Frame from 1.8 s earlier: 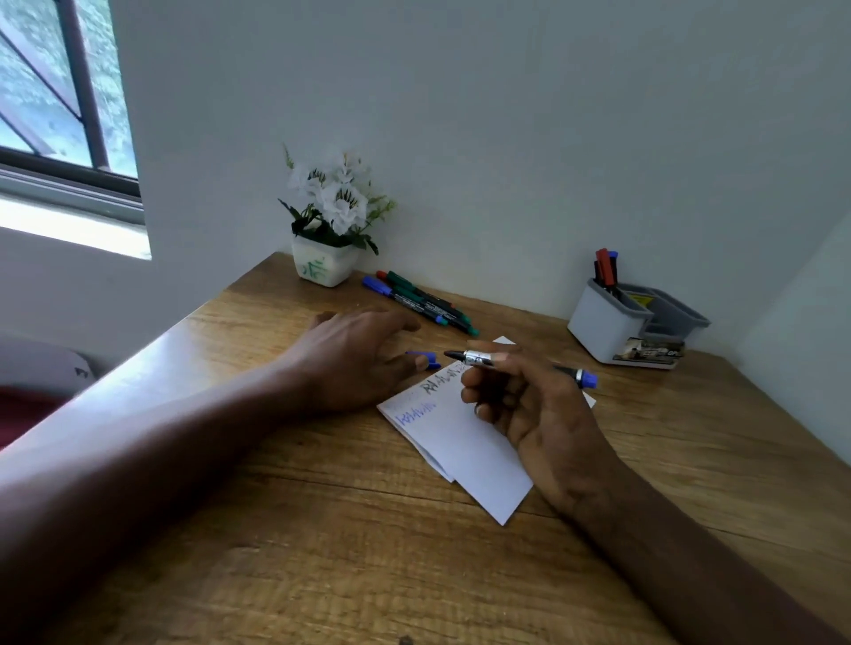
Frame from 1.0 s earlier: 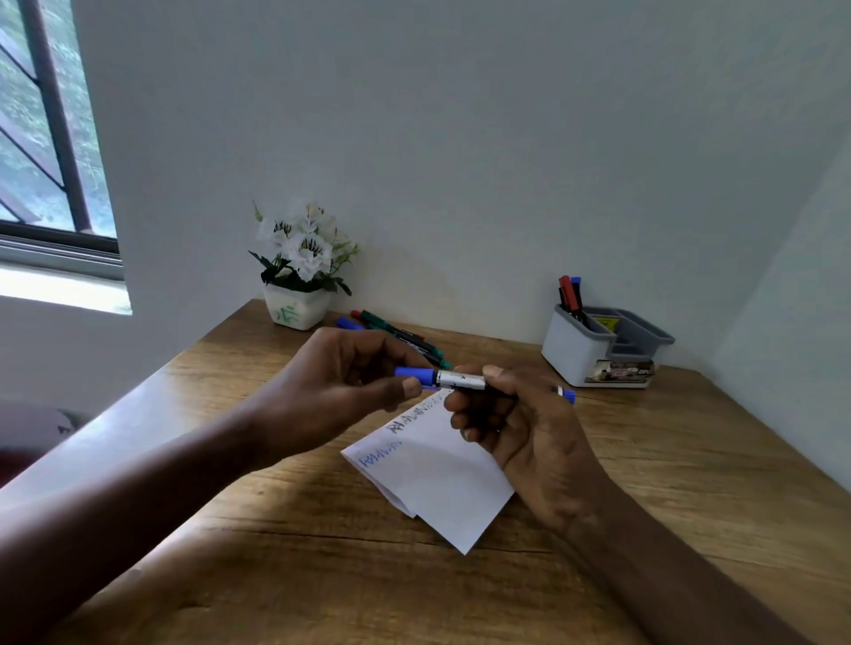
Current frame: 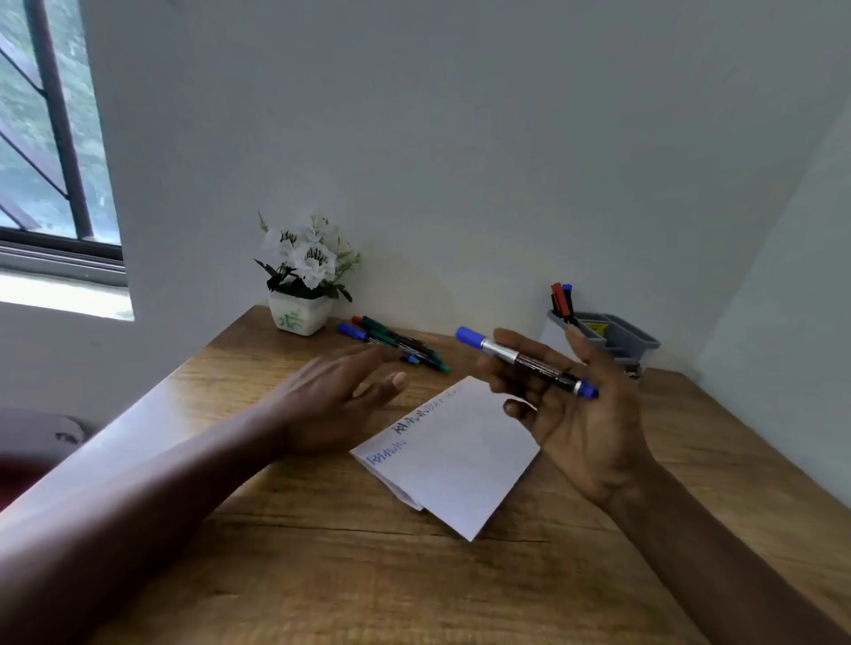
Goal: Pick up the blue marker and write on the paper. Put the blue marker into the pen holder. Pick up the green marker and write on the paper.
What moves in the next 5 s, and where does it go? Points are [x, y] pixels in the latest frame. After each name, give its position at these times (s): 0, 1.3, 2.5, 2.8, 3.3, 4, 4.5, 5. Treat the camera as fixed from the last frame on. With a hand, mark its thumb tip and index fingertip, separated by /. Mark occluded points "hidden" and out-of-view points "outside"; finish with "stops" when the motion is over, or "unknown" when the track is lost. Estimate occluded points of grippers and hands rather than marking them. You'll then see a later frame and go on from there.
blue marker with black and white barrel: [525, 362] [631, 284] [641, 343] stops
blue marker cap: [469, 338] [649, 250] [658, 339] stops
green marker with black barrel: [398, 339] [398, 339] [398, 339] [398, 339] [396, 334] [453, 318] [471, 412] [492, 445]
green marker cap: [372, 324] [372, 324] [372, 324] [372, 324] [370, 319] [414, 316] [439, 404] [392, 376]
left hand: [412, 374]/[408, 353] [397, 404]/[393, 363] [400, 405]/[389, 368] [401, 406]/[389, 366] [400, 406]/[388, 369] [397, 376]/[388, 315] [428, 397]/[437, 400] [376, 380]/[383, 365]
right hand: [568, 332]/[498, 337] [626, 282]/[634, 291] [475, 306]/[466, 305] [407, 316]/[403, 316] [374, 332]/[388, 325] [429, 313]/[423, 296] [454, 423]/[444, 397] [431, 454]/[435, 412]

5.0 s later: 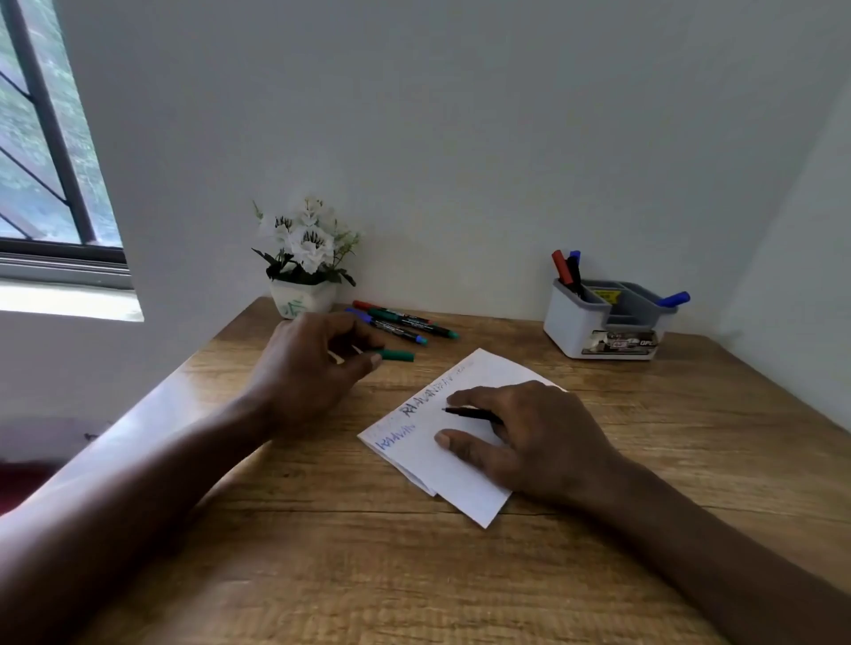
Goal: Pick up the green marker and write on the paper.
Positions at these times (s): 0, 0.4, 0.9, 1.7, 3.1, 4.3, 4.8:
green marker with black barrel: [503, 418] [500, 421] [481, 413] [476, 397] [477, 374] [480, 377] [481, 369]
green marker cap: [395, 355] [390, 377] [382, 377] stops
left hand: [379, 359]/[385, 344] [388, 378]/[379, 356] [406, 406]/[375, 344] stops
right hand: [439, 430]/[442, 388] [437, 432]/[440, 393] [458, 374]/[433, 348] [421, 416]/[421, 413] [424, 395]/[439, 405] [427, 395]/[441, 404] [432, 385]/[443, 398]

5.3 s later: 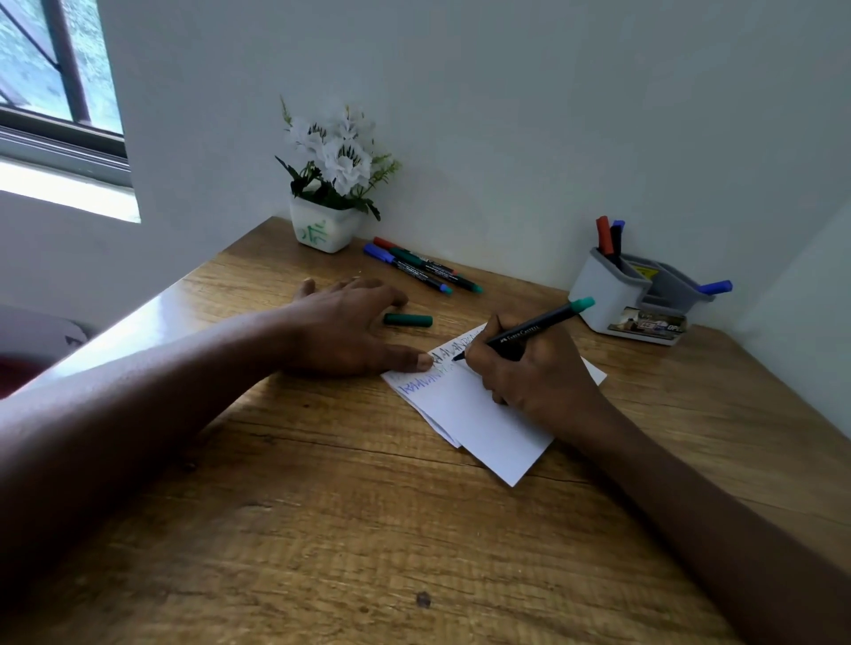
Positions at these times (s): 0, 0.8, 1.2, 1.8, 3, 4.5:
green marker with black barrel: [524, 330] [535, 328] [536, 325] [557, 328] [555, 325] [682, 260]
green marker cap: [408, 319] [408, 319] [408, 319] [408, 319] [450, 306] [695, 208]
folded white paper: [492, 398] [492, 398] [492, 398] [492, 398] [492, 398] [496, 417]
left hand: [432, 353]/[411, 297] [430, 354]/[412, 296] [432, 354]/[412, 298] [432, 348]/[412, 296] [439, 311]/[455, 299] [454, 364]/[492, 319]
right hand: [463, 342]/[473, 351] [473, 335]/[481, 349] [478, 332]/[483, 353] [498, 326]/[492, 334] [536, 308]/[524, 311] [669, 263]/[696, 231]

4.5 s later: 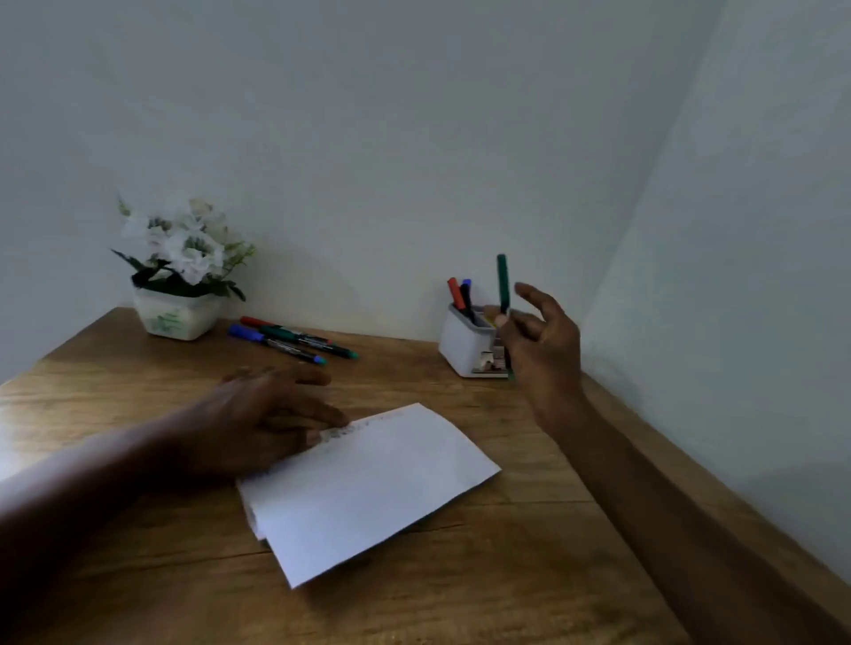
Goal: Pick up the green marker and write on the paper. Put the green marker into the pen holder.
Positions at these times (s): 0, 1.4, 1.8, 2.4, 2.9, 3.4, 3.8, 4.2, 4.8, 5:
green marker with black barrel: [507, 314] [532, 322] stops
green marker cap: [503, 275] [546, 308] stops
green marker with black barrel: [308, 342] [308, 342] [309, 341] [364, 317] [368, 398] [389, 414] [395, 410] [403, 436] [411, 404] [376, 386]
green marker cap: [277, 332] [277, 332] [278, 331] [325, 310] [324, 391] [359, 410] [340, 396] [306, 401] [301, 413] [301, 413]
folded white paper: [364, 485] [354, 484] [354, 484] [354, 484] [354, 484] [354, 484] [354, 484] [354, 484] [359, 488] [354, 500]
left hand: [324, 439]/[355, 390] [327, 428]/[350, 397] [325, 424]/[347, 392] [315, 381]/[314, 326] [333, 408]/[347, 378] [354, 413]/[370, 413] [335, 403]/[351, 383] [298, 392]/[296, 389] [310, 441]/[285, 355] [311, 442]/[285, 363]
right hand: [498, 317]/[512, 290] [467, 262]/[455, 270] [331, 354]/[326, 342] [402, 327]/[391, 306] [379, 418]/[376, 384] [364, 414]/[385, 424] [359, 417]/[406, 434] [352, 454]/[358, 414] [406, 391]/[381, 364] [372, 409]/[358, 388]

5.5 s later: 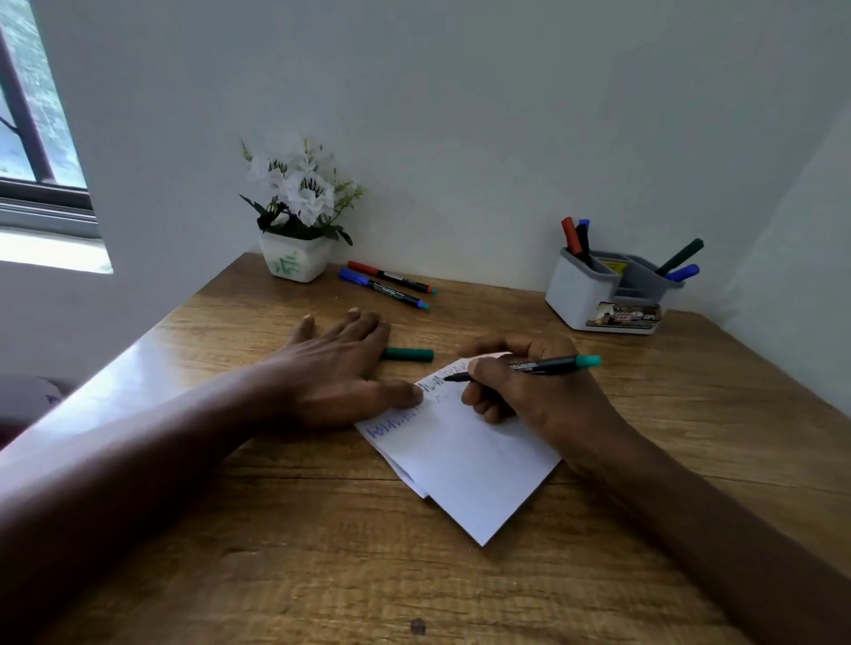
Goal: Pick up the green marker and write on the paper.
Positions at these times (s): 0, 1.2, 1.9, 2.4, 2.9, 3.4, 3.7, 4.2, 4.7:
green marker with black barrel: [524, 368] [520, 349] [526, 347] [532, 346] [533, 346] [536, 346] [542, 342] [541, 340] [561, 343]
left hand: [421, 386]/[394, 320] [419, 389]/[398, 323] [419, 388]/[398, 323] [418, 388]/[398, 325] [417, 389]/[398, 325] [418, 390]/[397, 326] [418, 390]/[398, 325] [418, 390]/[398, 325] [423, 355]/[425, 330]
right hand: [469, 358]/[459, 356] [459, 368]/[474, 378] [465, 363]/[477, 374] [467, 362]/[483, 373] [470, 360]/[485, 376] [475, 359]/[483, 368] [483, 357]/[487, 365] [483, 354]/[486, 364] [522, 318]/[488, 327]

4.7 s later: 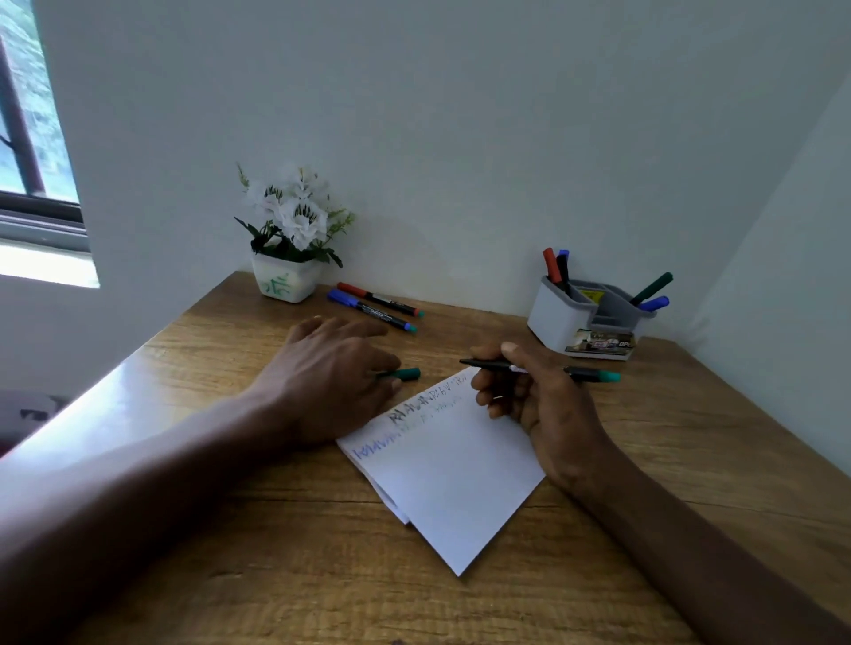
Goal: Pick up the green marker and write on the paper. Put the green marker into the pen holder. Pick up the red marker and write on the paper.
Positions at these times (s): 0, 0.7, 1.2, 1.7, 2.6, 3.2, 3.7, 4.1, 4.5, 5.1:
green marker with black barrel: [540, 370] [520, 374] [521, 377] [546, 333] [659, 249] [643, 296] stops
green marker cap: [398, 375] [438, 363] [460, 378] [501, 307] [680, 219] [658, 287] stops
red marker with black barrel: [380, 299] [380, 299] [380, 299] [380, 299] [380, 299] [380, 299] [380, 299] [380, 299] [423, 269] [488, 387]
left hand: [408, 378]/[412, 353] [425, 366]/[441, 346] [444, 382]/[457, 370] [418, 397]/[430, 366] [423, 418]/[455, 391] [426, 418]/[454, 393] [415, 390]/[428, 346] [409, 387]/[420, 359] [400, 372]/[410, 327] [432, 377]/[443, 362]
right hand: [504, 345]/[472, 353] [500, 367]/[484, 368] [488, 365]/[488, 384] [572, 309]/[513, 308] [664, 243]/[685, 197] [668, 260]/[691, 293] [500, 269]/[507, 284] [395, 296]/[390, 283] [448, 281]/[433, 269] [473, 398]/[469, 377]

